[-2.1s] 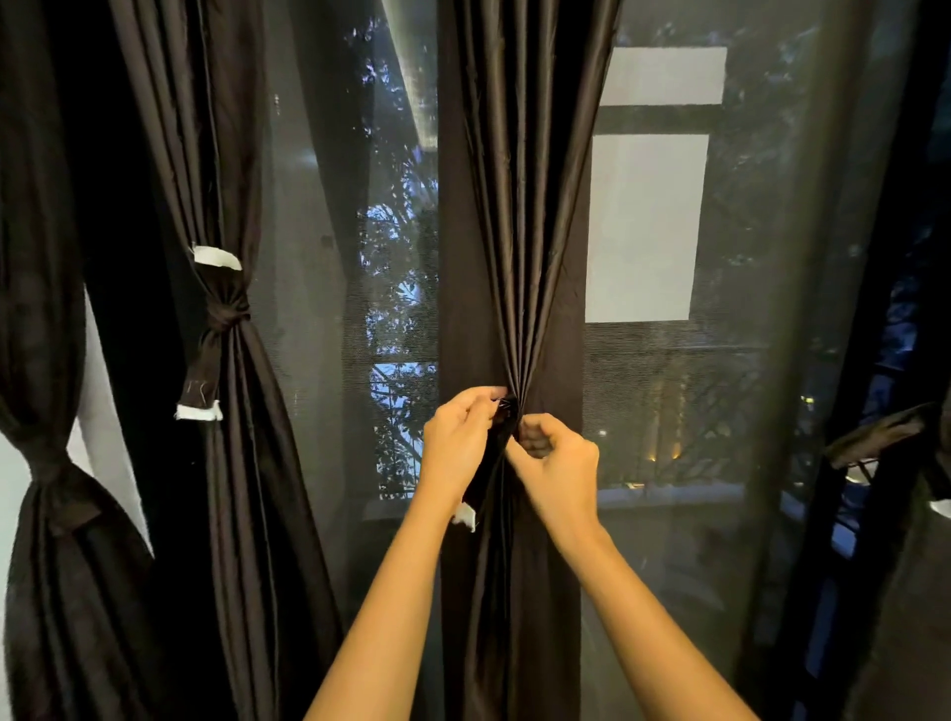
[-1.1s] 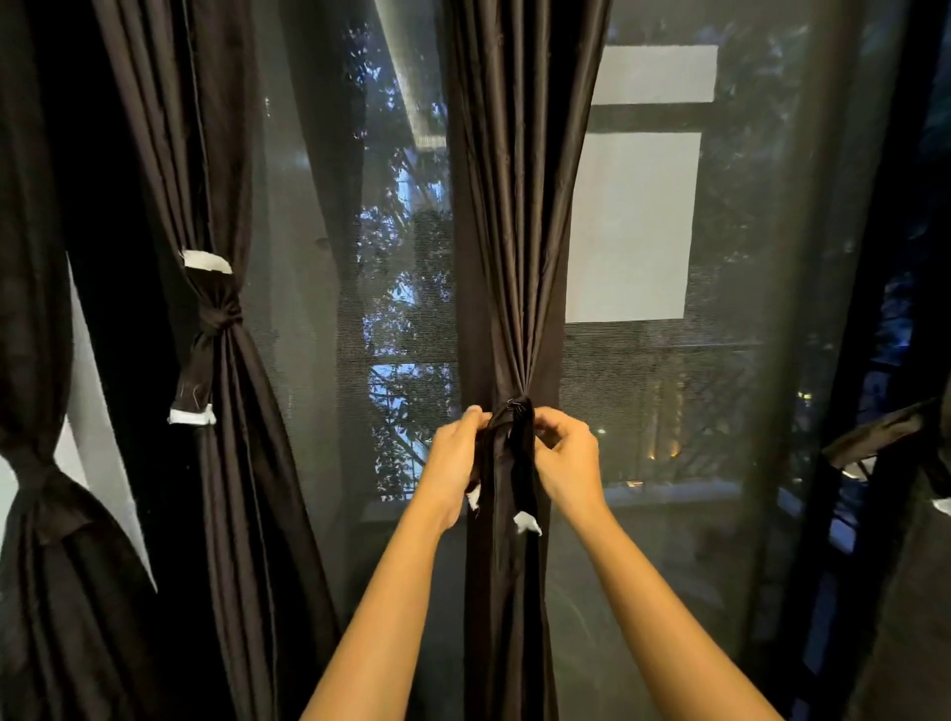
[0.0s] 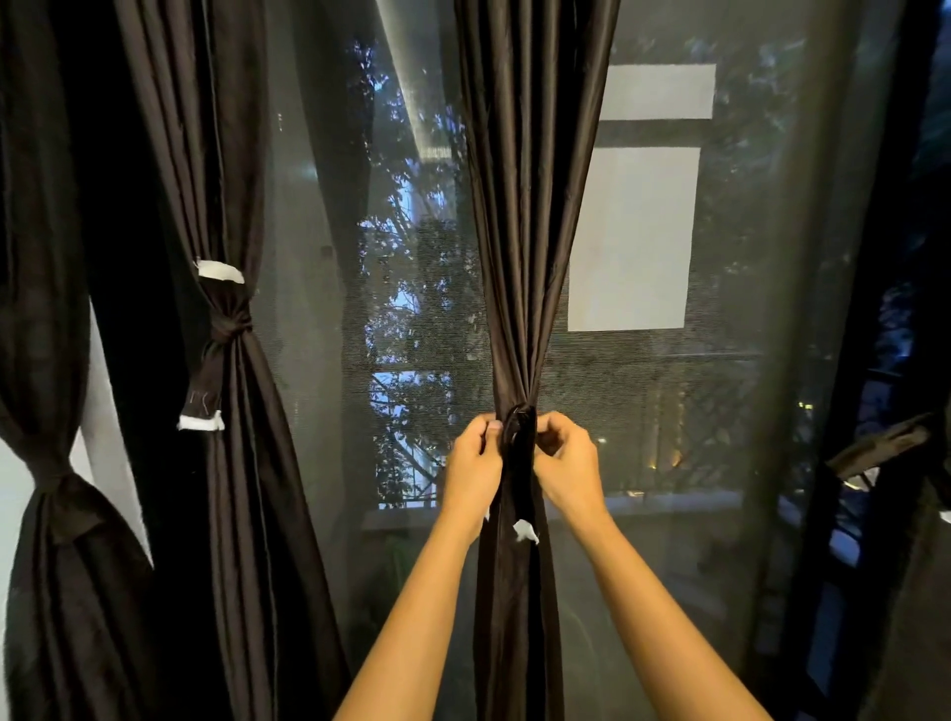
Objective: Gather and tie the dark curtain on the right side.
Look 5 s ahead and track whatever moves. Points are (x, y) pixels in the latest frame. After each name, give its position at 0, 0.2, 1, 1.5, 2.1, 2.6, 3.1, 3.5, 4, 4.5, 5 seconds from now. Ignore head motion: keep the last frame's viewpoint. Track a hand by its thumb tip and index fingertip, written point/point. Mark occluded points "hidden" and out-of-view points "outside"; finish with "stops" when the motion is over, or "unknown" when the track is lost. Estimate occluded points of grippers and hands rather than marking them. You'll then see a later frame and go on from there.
left hand: (497, 422)/(515, 425) (499, 423)/(499, 420) (502, 426)/(501, 421) (494, 449)/(501, 426) (490, 430)/(496, 416) (502, 438)/(515, 408) (522, 427)/(530, 425) (535, 438)/(542, 427) (540, 426)/(541, 411) (557, 431)/(534, 411) (536, 453)/(549, 431)
right hand: (519, 438)/(522, 441) (518, 436)/(525, 437) (514, 430)/(512, 419) (525, 434)/(522, 419) (523, 437)/(521, 423) (525, 442)/(520, 428) (536, 449)/(539, 417) (567, 415)/(563, 426) (570, 421)/(615, 397) (532, 438)/(545, 426) (556, 424)/(563, 440)

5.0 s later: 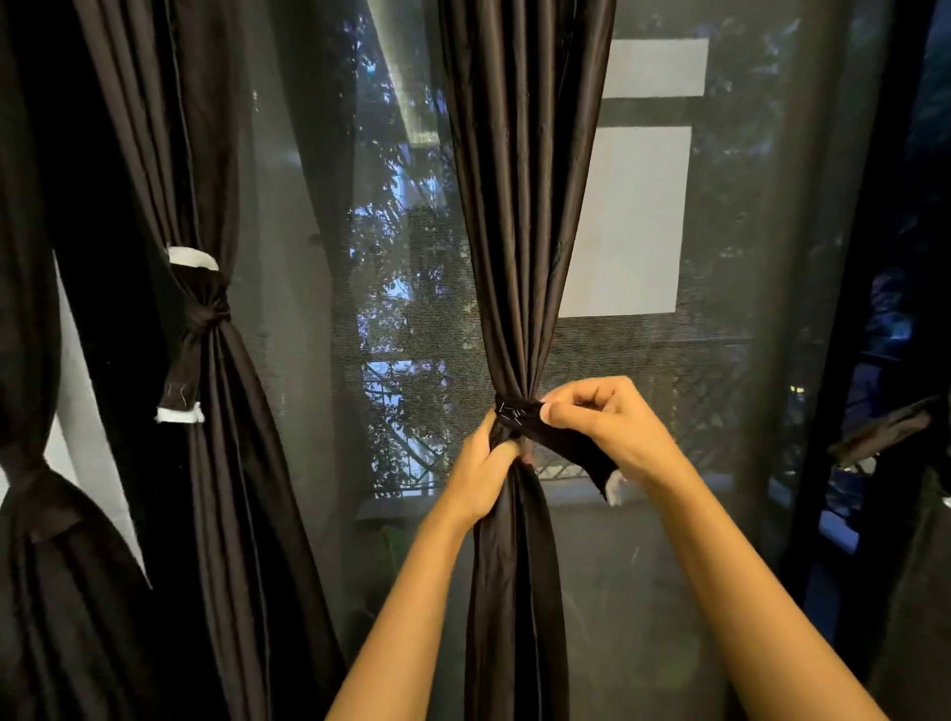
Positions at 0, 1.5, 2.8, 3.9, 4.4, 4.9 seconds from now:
dark fabric tieback with white ends: (517, 415) (527, 415) (507, 431) (504, 426) (499, 435) (507, 413)
left hand: (523, 442)/(537, 419) (543, 437)/(528, 438) (516, 461)/(533, 444) (505, 450)/(499, 432) (507, 471)/(492, 451) (498, 451)/(488, 411)
right hand: (543, 412)/(550, 428) (540, 394)/(556, 415) (520, 430)/(517, 435) (523, 410)/(530, 437) (517, 401)/(520, 414) (527, 364)/(531, 370)

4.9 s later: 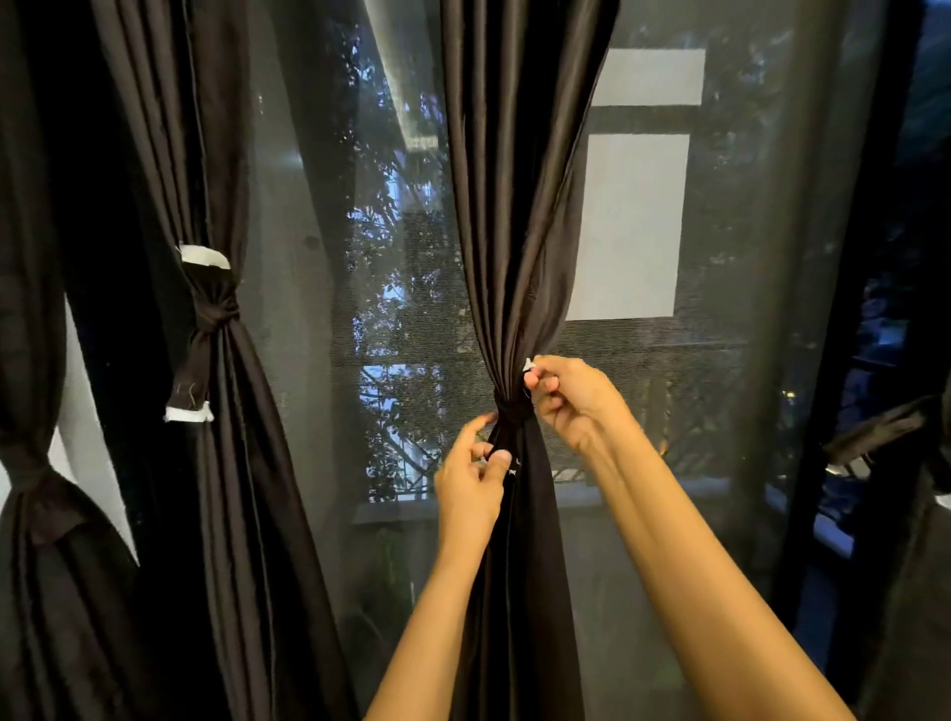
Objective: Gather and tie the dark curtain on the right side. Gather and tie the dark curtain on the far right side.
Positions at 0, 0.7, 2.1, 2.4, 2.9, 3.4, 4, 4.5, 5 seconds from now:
dark brown curtain: (917, 595) (917, 595) (917, 595) (917, 595) (917, 595) outside outside outside outside
left hand: (503, 450)/(493, 411) (502, 465)/(495, 454) (850, 458)/(821, 442) outside outside outside outside outside outside
right hand: (532, 364)/(536, 370) (529, 373)/(532, 380) (898, 415)/(904, 426) outside outside outside outside outside outside

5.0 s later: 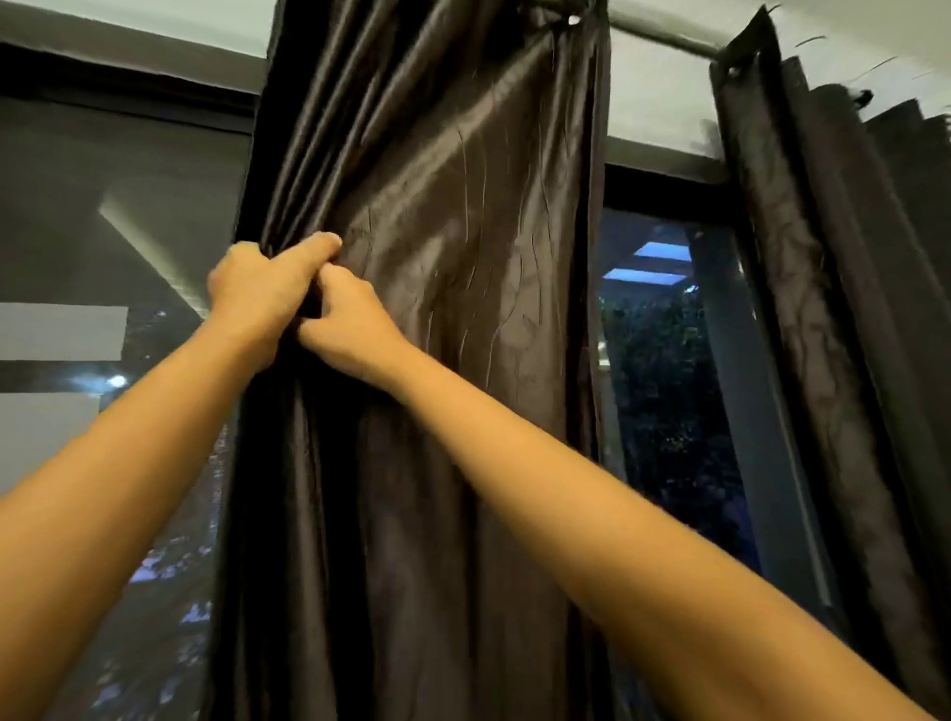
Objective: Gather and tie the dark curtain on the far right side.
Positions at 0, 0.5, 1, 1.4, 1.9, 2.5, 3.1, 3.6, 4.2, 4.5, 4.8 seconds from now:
dark brown curtain: (416, 461) (457, 450) (335, 466) (64, 509) (143, 616) (203, 638) (232, 661) (222, 669) (242, 674) (241, 684) (268, 676)
left hand: (330, 233)/(287, 261) (328, 297)/(315, 286) (272, 294)/(269, 291) (155, 264)/(125, 292) (210, 396)/(187, 399) (131, 626)/(145, 603) (140, 717)/(137, 665) outside/(185, 684) outside outside outside
right hand: (295, 326)/(300, 301) (604, 268)/(673, 239) (467, 250)/(465, 243) (186, 200)/(195, 194) (312, 403)/(333, 327) (261, 675)/(282, 618) outside/(336, 683) outside outside outside outside

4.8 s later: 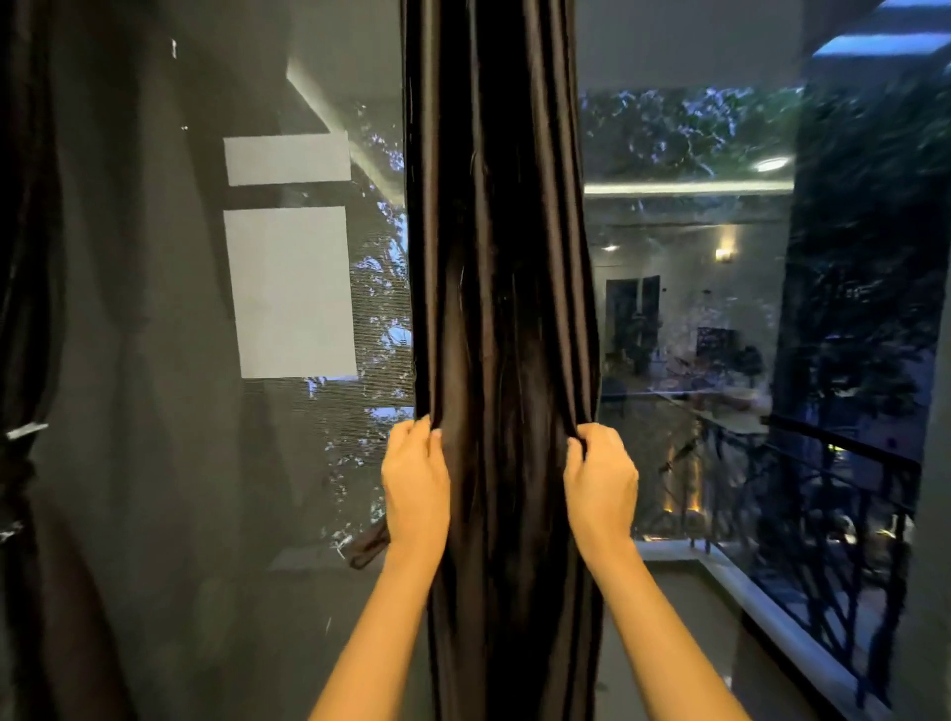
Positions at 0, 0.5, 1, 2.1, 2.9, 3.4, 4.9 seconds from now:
dark brown curtain: (505, 372) (505, 380) (504, 384) (496, 392) (486, 401) (485, 406) (477, 397)
dark fabric tieback with white ends: (370, 541) (370, 541) (370, 541) hidden (442, 546) (438, 546) (443, 526)
left hand: (433, 432)/(426, 418) (481, 450)/(480, 411) (492, 453)/(483, 439) (483, 459)/(482, 456) (478, 485)/(478, 467) (472, 474)/(479, 474) (458, 471)/(457, 469)
right hand: (576, 447)/(578, 437) (510, 469)/(509, 452) (511, 477)/(506, 468) (498, 500)/(492, 476) (486, 490)/(486, 487) (482, 490)/(482, 496) (477, 483)/(484, 476)

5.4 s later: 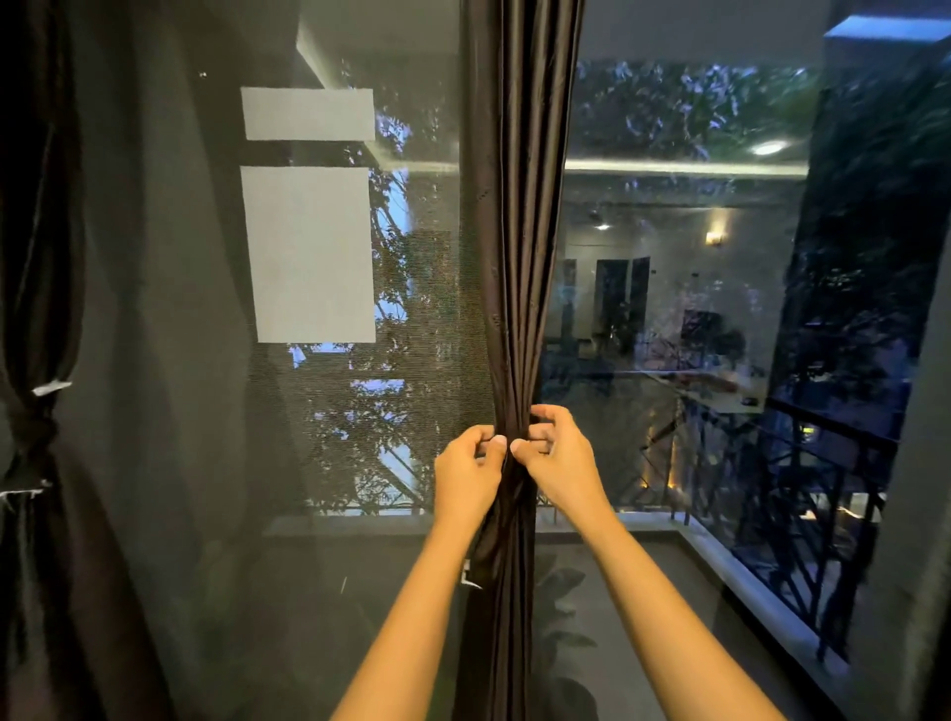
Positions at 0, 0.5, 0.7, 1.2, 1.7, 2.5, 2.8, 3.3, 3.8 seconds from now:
dark fabric tieback with white ends: (502, 476) (509, 475) (516, 475) (509, 474) (511, 467) (517, 457) stops
left hand: (494, 431)/(489, 422) (505, 434)/(494, 434) (511, 449)/(510, 440) (508, 455)/(513, 446) (506, 456)/(512, 446) (503, 447)/(502, 450) stops
right hand: (514, 439)/(532, 407) (519, 443)/(532, 433) (528, 446)/(545, 441) (519, 454)/(523, 443) (495, 465)/(526, 439) (534, 475)/(523, 438) (544, 455)/(527, 442) (517, 463)/(527, 443) (544, 453)/(525, 446)

